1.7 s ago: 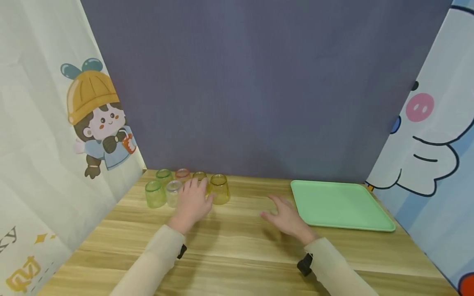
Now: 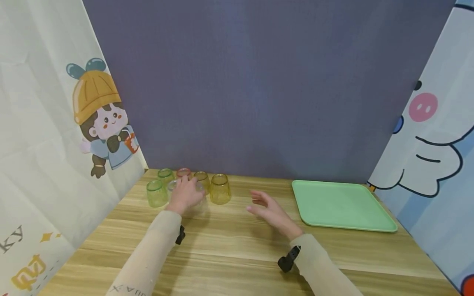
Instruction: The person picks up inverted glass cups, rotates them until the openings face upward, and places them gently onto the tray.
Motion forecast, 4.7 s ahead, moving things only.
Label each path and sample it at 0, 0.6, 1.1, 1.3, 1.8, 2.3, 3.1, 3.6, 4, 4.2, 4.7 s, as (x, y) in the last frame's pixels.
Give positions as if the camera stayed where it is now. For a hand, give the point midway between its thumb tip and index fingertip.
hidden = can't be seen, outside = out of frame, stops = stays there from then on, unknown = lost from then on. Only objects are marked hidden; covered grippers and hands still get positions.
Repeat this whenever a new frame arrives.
clear glass cup: (194, 196) (197, 195) (200, 199) (203, 198) (213, 196) (222, 192) (235, 197) (241, 199) (243, 199) (243, 201) (245, 203)
left hand: (201, 185) (200, 184) (199, 186) (200, 186) (206, 185) (214, 182) (226, 188) (233, 191) (235, 192) (236, 193) (236, 197)

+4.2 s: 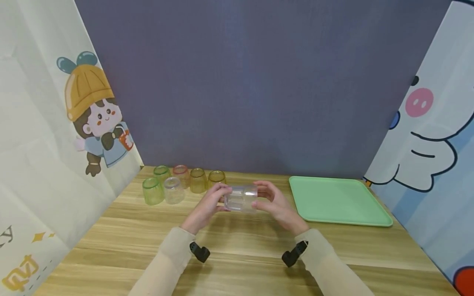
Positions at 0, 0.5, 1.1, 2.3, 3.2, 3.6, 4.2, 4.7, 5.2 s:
clear glass cup: (241, 198) (242, 201) (243, 203) (256, 206) (267, 205) (272, 203) (283, 197) (284, 207) (295, 203)
left hand: (233, 190) (234, 194) (234, 199) (233, 193) (225, 183) (221, 180) (226, 175) (221, 182) (222, 182)
right hand: (255, 194) (255, 195) (253, 196) (260, 198) (268, 198) (271, 196) (278, 191) (279, 201) (291, 197)

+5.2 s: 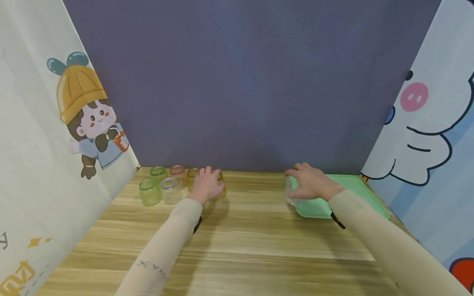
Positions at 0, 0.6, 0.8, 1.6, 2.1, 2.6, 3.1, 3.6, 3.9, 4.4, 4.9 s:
clear glass cup: (295, 191) (303, 190) (306, 190) (321, 189) (328, 190) (336, 190) (345, 192) (351, 195) (357, 197) (364, 200) (371, 214)
right hand: (291, 186) (299, 184) (302, 183) (318, 182) (325, 182) (333, 183) (342, 183) (348, 186) (354, 187) (361, 189) (370, 200)

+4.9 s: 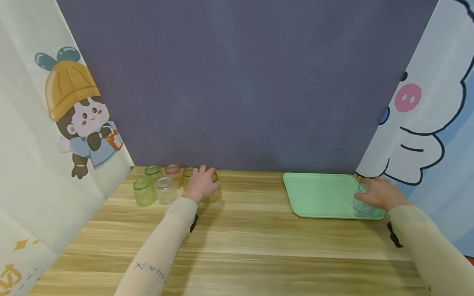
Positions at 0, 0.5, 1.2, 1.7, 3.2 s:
right hand: (363, 189) (366, 189) (365, 188) (357, 186) (318, 191)

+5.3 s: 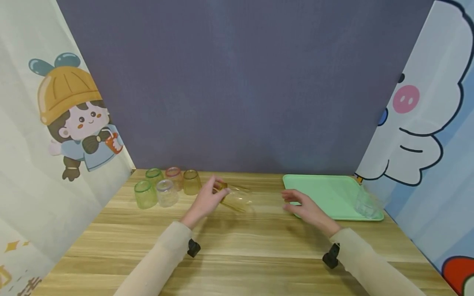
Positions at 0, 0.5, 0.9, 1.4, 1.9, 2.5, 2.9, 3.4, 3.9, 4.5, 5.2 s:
amber glass cup: (236, 198) (241, 198) (244, 198) (248, 199) (251, 199) (254, 199) (254, 200) (256, 200) (260, 196) (272, 196) (281, 193)
left hand: (228, 187) (231, 186) (233, 187) (235, 187) (239, 189) (242, 191) (243, 192) (245, 190) (238, 186) (232, 184) (222, 181)
right hand: (285, 199) (281, 197) (277, 195) (274, 193) (270, 193) (269, 193) (270, 195) (271, 193) (272, 189) (279, 188) (285, 185)

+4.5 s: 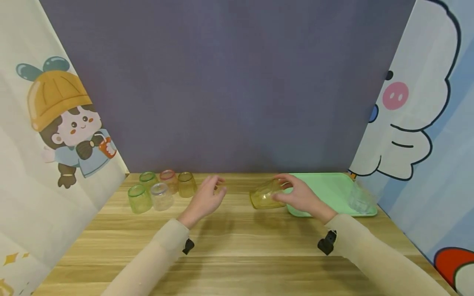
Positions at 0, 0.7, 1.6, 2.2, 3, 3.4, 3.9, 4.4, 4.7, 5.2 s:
amber glass cup: (267, 196) (276, 192) (284, 190) (290, 189) (298, 184) (303, 174) (308, 169) (316, 166) (321, 163) (325, 160)
left hand: (227, 185) (217, 182) (209, 175) (204, 174) (195, 177) (197, 176) stops
right hand: (274, 187) (280, 185) (285, 183) (289, 181) (297, 178) (302, 168) (308, 163) (316, 159) (321, 157) (325, 154)

